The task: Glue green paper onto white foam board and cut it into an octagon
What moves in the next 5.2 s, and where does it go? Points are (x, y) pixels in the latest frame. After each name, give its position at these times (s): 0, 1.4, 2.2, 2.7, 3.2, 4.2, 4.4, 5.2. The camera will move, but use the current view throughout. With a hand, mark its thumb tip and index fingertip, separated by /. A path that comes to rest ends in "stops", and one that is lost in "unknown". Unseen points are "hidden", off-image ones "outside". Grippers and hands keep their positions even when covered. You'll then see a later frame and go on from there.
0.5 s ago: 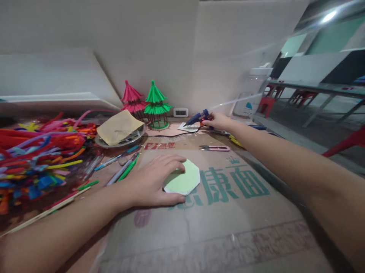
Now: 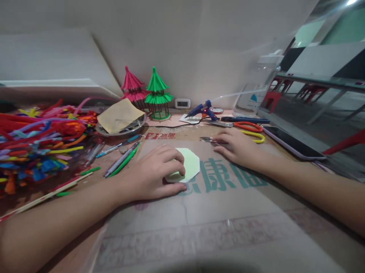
small thread snips: (211, 140) (220, 133) (197, 177) (197, 178) (197, 179) stops
left hand: (186, 186)/(183, 177) (187, 187)/(189, 149) (189, 191)/(191, 153) stops
right hand: (215, 146)/(213, 141) (221, 138)/(215, 138) (209, 171)/(201, 175) stops

